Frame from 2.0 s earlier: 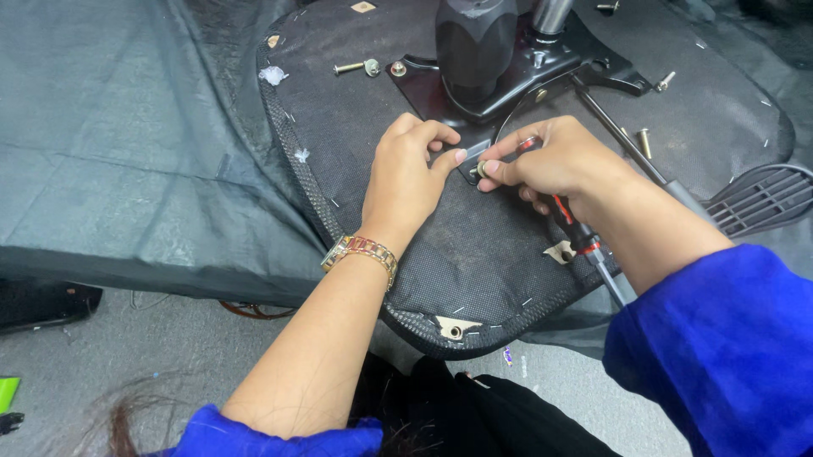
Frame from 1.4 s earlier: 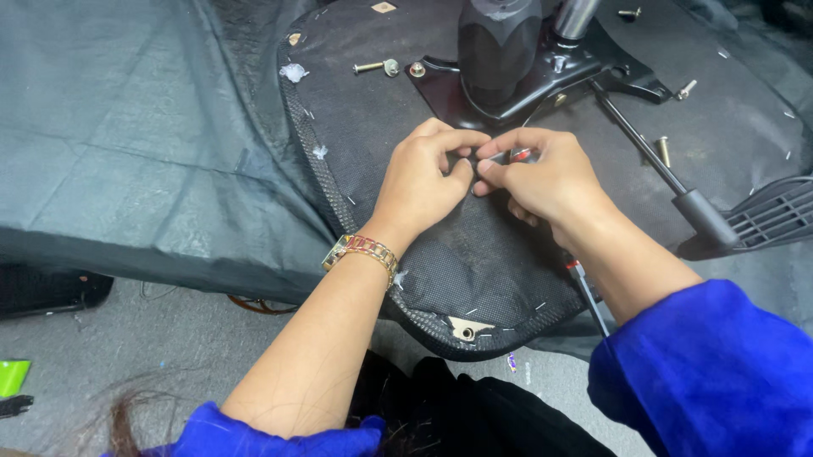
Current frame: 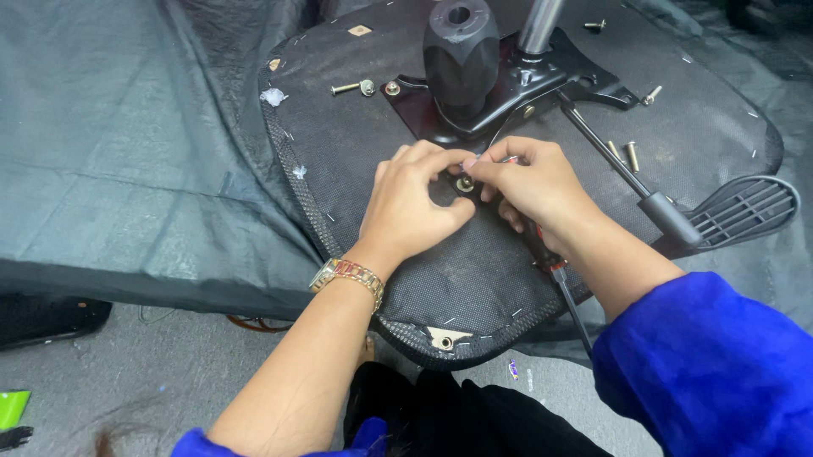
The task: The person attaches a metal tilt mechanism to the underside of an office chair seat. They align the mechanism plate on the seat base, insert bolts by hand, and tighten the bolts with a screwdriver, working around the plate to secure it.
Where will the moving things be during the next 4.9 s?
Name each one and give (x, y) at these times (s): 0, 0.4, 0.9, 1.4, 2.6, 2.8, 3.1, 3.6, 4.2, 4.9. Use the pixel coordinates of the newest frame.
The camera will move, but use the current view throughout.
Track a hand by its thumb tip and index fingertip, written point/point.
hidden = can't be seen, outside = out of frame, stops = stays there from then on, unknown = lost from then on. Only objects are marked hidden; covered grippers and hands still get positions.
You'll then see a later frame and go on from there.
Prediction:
black and red screwdriver: (544, 251) (575, 194) (585, 99) (525, 96) (548, 89) (527, 84) (524, 62) (517, 63) (506, 75) (460, 51)
left hand: (462, 204)/(469, 168) (481, 195)/(472, 183) (483, 198)/(469, 184) (484, 195)/(471, 182) (479, 195)/(457, 183) (478, 193)/(456, 187) (479, 191)/(479, 174) (478, 190)/(467, 186) (471, 194)/(462, 177) (472, 196)/(455, 176)
right hand: (468, 167)/(478, 174) (583, 46)/(585, 90) outside outside (503, 79)/(573, 3) (526, 72)/outside (464, 66)/outside (486, 57)/outside (484, 46)/outside (429, 45)/outside

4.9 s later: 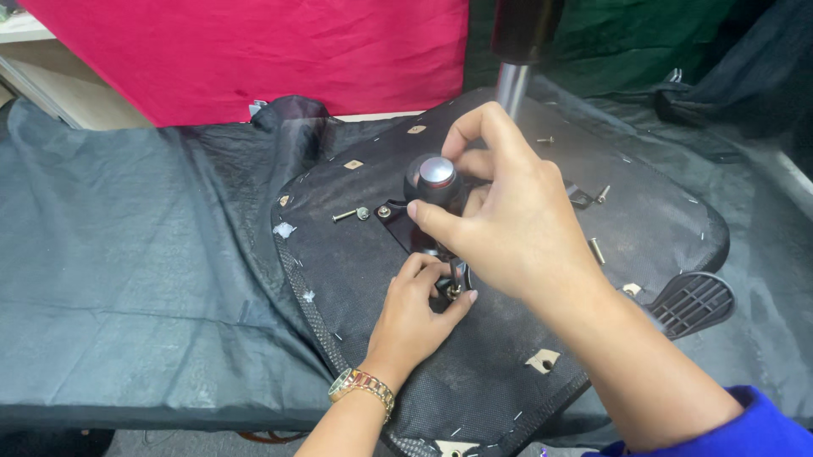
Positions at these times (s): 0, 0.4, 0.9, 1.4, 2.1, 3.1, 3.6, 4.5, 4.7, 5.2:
black and red screwdriver: (443, 209) (427, 204) (413, 195) (434, 201) (459, 226) (459, 218) (450, 214) stops
metal bolt with washer: (453, 291) (453, 289) (449, 288) (402, 274) (462, 296) (465, 307) (433, 305) (442, 302) (440, 302) (435, 304)
left hand: (471, 299)/(454, 280) (462, 295)/(451, 285) (457, 297)/(445, 285) (459, 295)/(444, 274) (469, 302)/(453, 294) (481, 229)/(476, 183) (476, 217)/(477, 174) (475, 208)/(456, 180) (481, 211)/(456, 175) (490, 215)/(485, 191)
right hand: (420, 208)/(450, 153) (400, 180)/(422, 147) (397, 161)/(416, 132) (415, 179)/(442, 147) (438, 198)/(437, 170) (440, 182)/(453, 153) (436, 177)/(470, 158) (443, 172)/(433, 139) (446, 171)/(439, 141) (447, 180)/(437, 163)

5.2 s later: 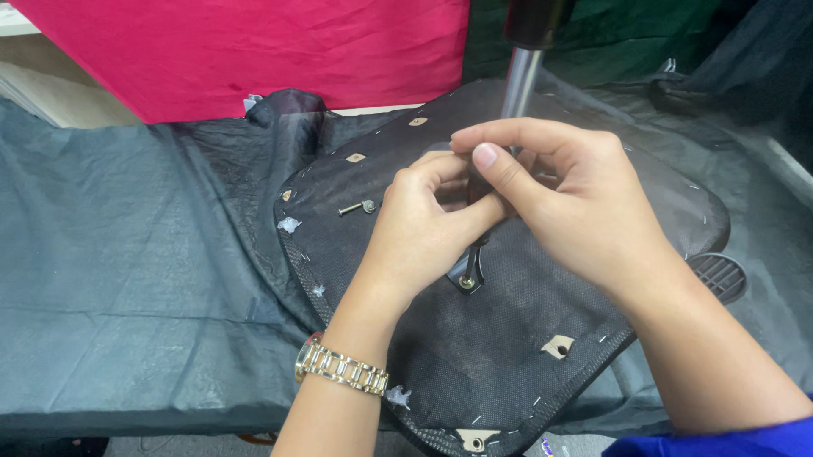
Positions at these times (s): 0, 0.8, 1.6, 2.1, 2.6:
black and red screwdriver: (479, 196) (480, 189) (492, 204) (502, 205) (479, 207)
metal bolt with washer: (466, 282) (469, 290) (508, 280) (504, 276) (495, 276)
left hand: (516, 193)/(507, 171) (505, 197)/(492, 169) (502, 203)/(500, 182) (503, 210)/(501, 174) (493, 210)/(486, 167)
right hand: (477, 157)/(464, 142) (467, 139)/(495, 125) (480, 174)/(479, 147) (485, 177)/(500, 148) (472, 186)/(489, 159)

